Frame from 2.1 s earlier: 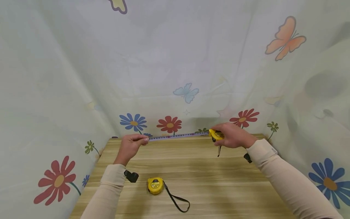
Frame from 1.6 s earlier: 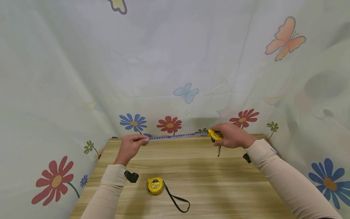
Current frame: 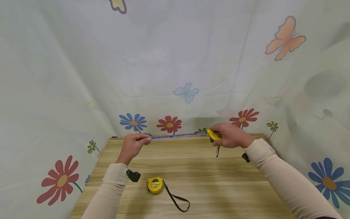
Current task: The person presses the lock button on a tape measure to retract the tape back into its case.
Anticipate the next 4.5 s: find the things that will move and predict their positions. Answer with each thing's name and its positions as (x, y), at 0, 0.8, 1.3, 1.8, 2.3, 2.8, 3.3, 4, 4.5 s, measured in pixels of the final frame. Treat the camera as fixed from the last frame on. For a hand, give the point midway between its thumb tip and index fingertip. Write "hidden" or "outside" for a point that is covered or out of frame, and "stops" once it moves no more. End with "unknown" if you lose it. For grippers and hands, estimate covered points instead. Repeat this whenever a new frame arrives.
left hand: (148, 138) (151, 136) (153, 136) (154, 136) stops

